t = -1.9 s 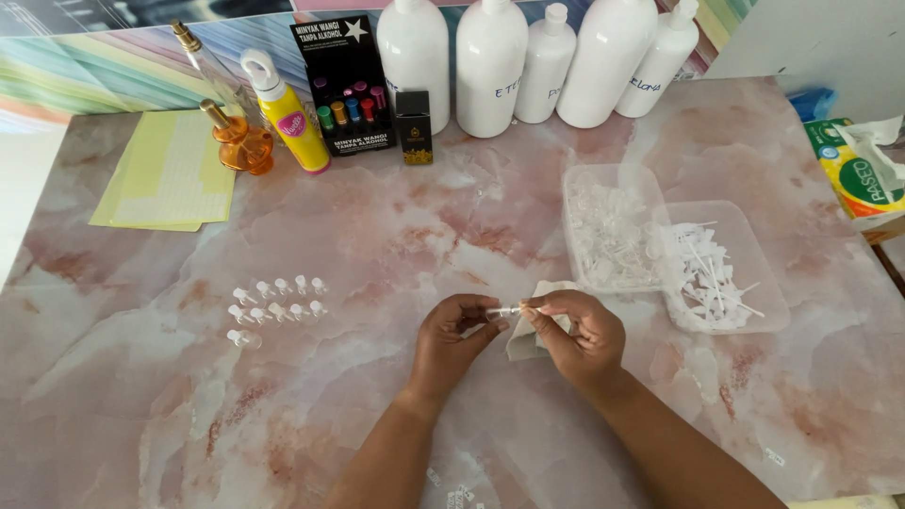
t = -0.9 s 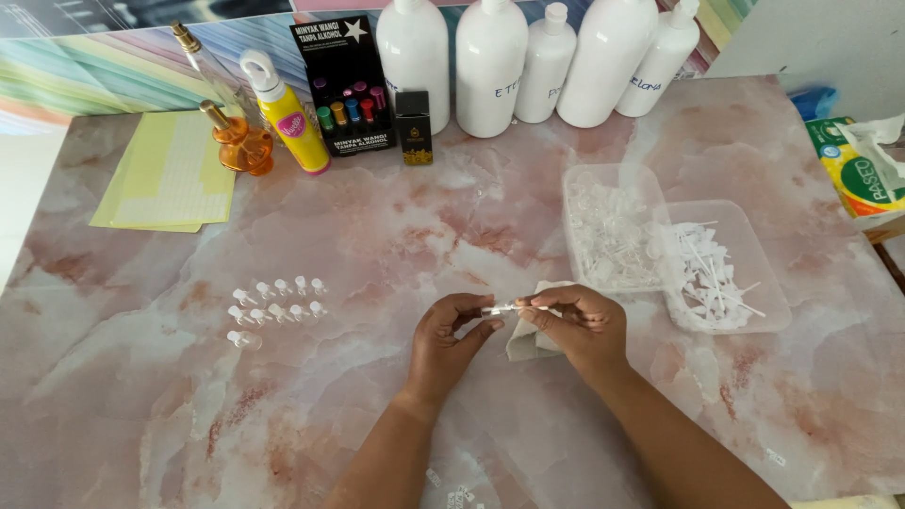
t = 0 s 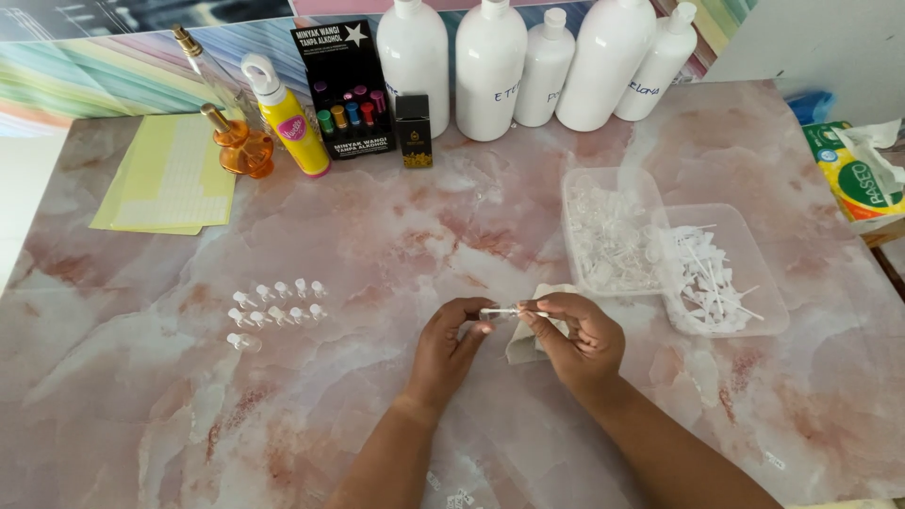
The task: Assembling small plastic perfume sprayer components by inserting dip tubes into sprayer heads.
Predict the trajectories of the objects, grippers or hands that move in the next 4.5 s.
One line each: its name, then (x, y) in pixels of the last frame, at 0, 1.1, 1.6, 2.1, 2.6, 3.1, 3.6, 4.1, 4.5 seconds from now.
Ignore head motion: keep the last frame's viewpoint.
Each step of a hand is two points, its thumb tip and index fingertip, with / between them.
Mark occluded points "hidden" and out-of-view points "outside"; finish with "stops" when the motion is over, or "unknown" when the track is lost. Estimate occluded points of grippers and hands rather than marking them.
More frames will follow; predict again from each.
white cotton swab: (513, 311) (519, 308) (532, 303) (523, 305) (528, 300) (523, 306) (528, 297) (515, 313) (516, 315)
left hand: (490, 320)/(490, 306) (501, 324)/(484, 298) (498, 322)/(497, 302) (502, 326)/(495, 305) (497, 321)/(496, 302) (507, 331)/(502, 302) (496, 317)/(498, 297) (487, 309)/(495, 336) (480, 310)/(494, 316)
right hand: (522, 319)/(538, 302) (527, 308)/(545, 286) (546, 290)/(566, 259) (537, 300)/(557, 266) (545, 289)/(563, 264) (536, 307)/(548, 293) (549, 287)/(568, 271) (532, 297)/(545, 306) (528, 305)/(545, 287)

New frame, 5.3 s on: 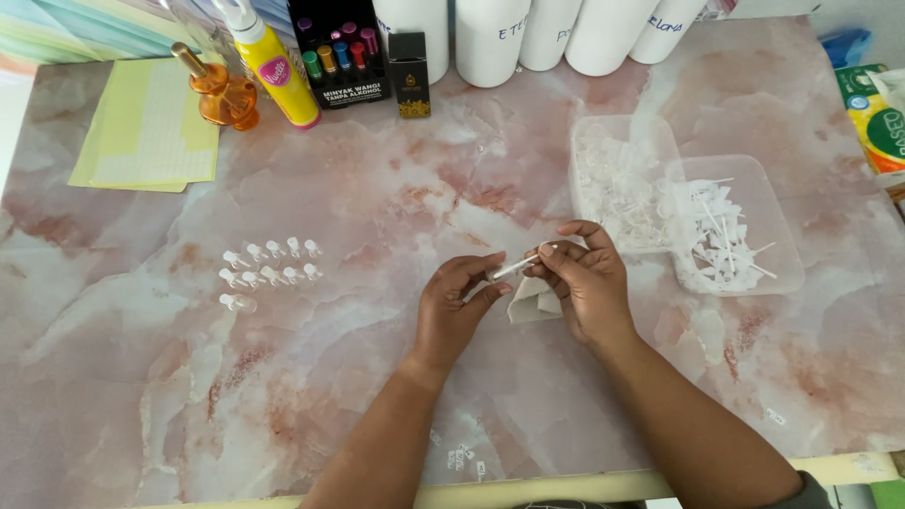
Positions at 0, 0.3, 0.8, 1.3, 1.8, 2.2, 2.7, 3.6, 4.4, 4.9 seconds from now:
left hand: (509, 285)/(501, 257) (512, 289)/(502, 261) (510, 287)/(500, 260) (502, 279)/(491, 258) (506, 281)/(494, 256) (505, 284)/(502, 259) (503, 285)/(504, 267) (492, 274)/(502, 289) (506, 286)/(503, 280) (494, 280)/(500, 283)
right hand: (543, 249)/(563, 233) (544, 249)/(564, 234) (537, 253)/(538, 251) (546, 243)/(536, 255) (544, 248)/(535, 259) (541, 264)/(534, 262) (549, 250)/(538, 264) (537, 261)/(524, 269) (542, 259)/(537, 269) (533, 268)/(525, 268)

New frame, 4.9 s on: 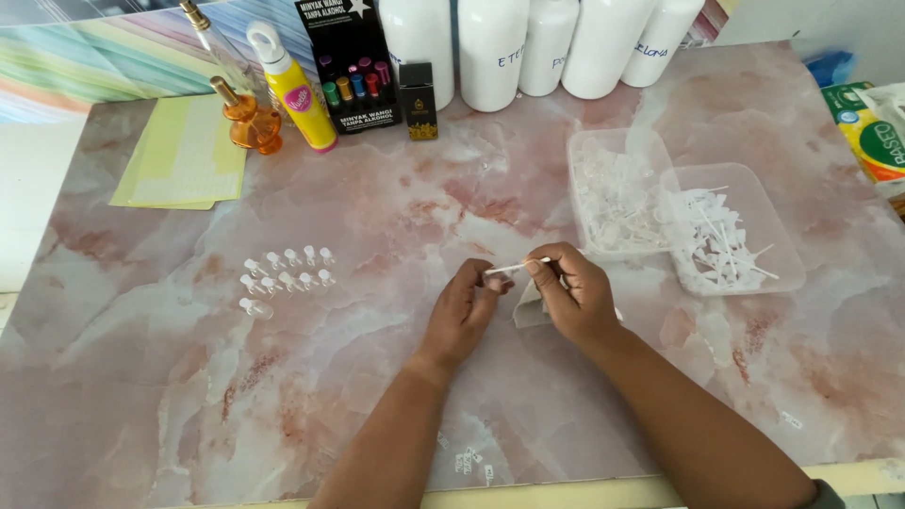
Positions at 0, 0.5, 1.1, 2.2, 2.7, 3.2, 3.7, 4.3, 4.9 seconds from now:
white cotton swab: (516, 266) (520, 275) (521, 265) (515, 266) (524, 263) (528, 262) (528, 264) (529, 262) (532, 275)
left hand: (497, 279)/(503, 283) (494, 275)/(507, 293) (509, 292)/(500, 278) (513, 283)/(503, 257) (510, 283)/(502, 255) (509, 287)/(505, 261) (511, 287)/(502, 263) (519, 289)/(510, 265) (511, 293)/(506, 272)
right hand: (533, 266)/(526, 268) (531, 268)/(525, 275) (537, 253)/(529, 259) (528, 256)/(521, 261) (538, 252)/(532, 262) stops

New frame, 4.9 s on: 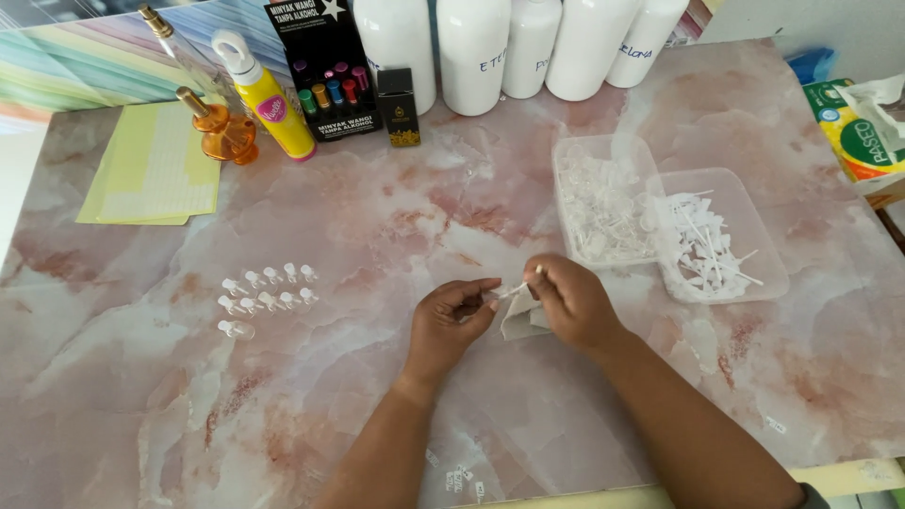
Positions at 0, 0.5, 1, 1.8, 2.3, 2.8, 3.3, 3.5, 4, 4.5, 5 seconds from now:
white cotton swab: (519, 287) (519, 276) (519, 267) (501, 290) (507, 282) (509, 289) (505, 289) (513, 285) (510, 280) (493, 296) (493, 296)
small clear vial: (492, 296) (491, 295) (485, 291) (482, 294) (484, 295) (496, 294) (491, 293) (500, 293) (455, 264) (458, 265) (464, 265)
left hand: (498, 305)/(493, 283) (504, 306)/(496, 279) (500, 300)/(486, 280) (464, 278)/(495, 290) (473, 281)/(496, 302) (506, 303)/(491, 283) (495, 296)/(484, 282) (507, 307)/(492, 288) (453, 274)/(447, 253) (460, 274)/(452, 254) (471, 275)/(463, 258)
right hand: (532, 267)/(524, 284) (535, 268)/(524, 267) (537, 255)/(525, 255) (510, 287)/(498, 275) (521, 272)/(509, 281) (515, 279)/(508, 283) (514, 280)/(508, 284) (518, 279)/(511, 270) (517, 269)/(512, 277) (494, 285)/(512, 291) (538, 336)/(556, 295)

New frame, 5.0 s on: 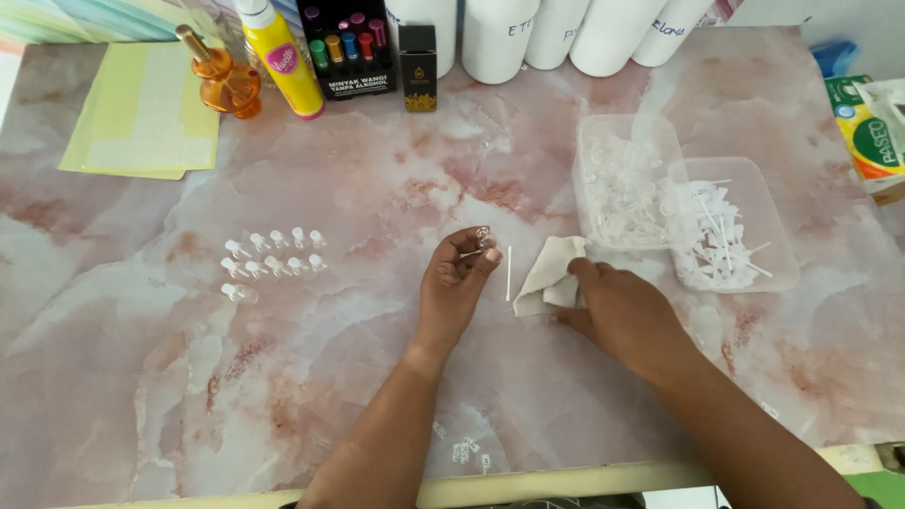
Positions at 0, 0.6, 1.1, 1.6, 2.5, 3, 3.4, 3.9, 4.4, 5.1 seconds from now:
small clear vial: (485, 240) (499, 251) (512, 257) (517, 260) (516, 252) (511, 259) (507, 256) (512, 257) (518, 259) (521, 261)
white tissue: (550, 277) (595, 295) (589, 306) (544, 286) (538, 283) (541, 285) (542, 286) (541, 293) (541, 290) (544, 281)
left hand: (493, 250)/(483, 232) (503, 266)/(498, 240) (524, 277)/(512, 245) (530, 280)/(521, 248) (520, 272)/(513, 242) (516, 275)/(514, 254) (518, 269)/(515, 246) (512, 267)/(514, 247) (523, 277)/(515, 247) (524, 278)/(526, 248)
right hand: (555, 316)/(574, 275) (619, 304)/(630, 292) (600, 238)/(606, 238) (531, 268)/(533, 256) (534, 270)/(525, 257) (540, 264)/(535, 250) (535, 270)/(527, 247) (539, 275)/(529, 258) stops

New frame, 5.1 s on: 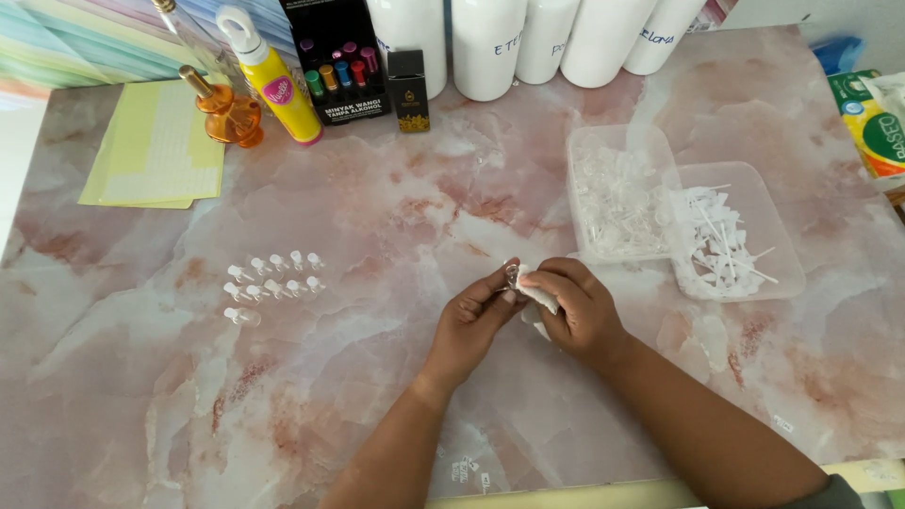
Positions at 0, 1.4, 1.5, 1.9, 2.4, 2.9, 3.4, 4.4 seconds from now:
small clear vial: (512, 277) (513, 278) (512, 276) (519, 284) (520, 292) (523, 304) (522, 286) (509, 290)
white tissue: (534, 297) (540, 313) (537, 313) (544, 313) (549, 316) (561, 313) (565, 305) (536, 337)
left hand: (515, 294)/(517, 263) (509, 292)/(512, 263) (517, 297)/(512, 264) (520, 297)/(505, 257) (515, 308)/(498, 256) (518, 310)/(488, 252) (511, 293)/(491, 255) (518, 303)/(509, 274)
right hand: (535, 287)/(523, 275) (531, 283)/(526, 272) (529, 292)/(521, 278) (535, 274)/(533, 273) (533, 275)/(530, 276) (540, 297)/(525, 291) (556, 267)/(551, 259) (528, 290)/(520, 287)

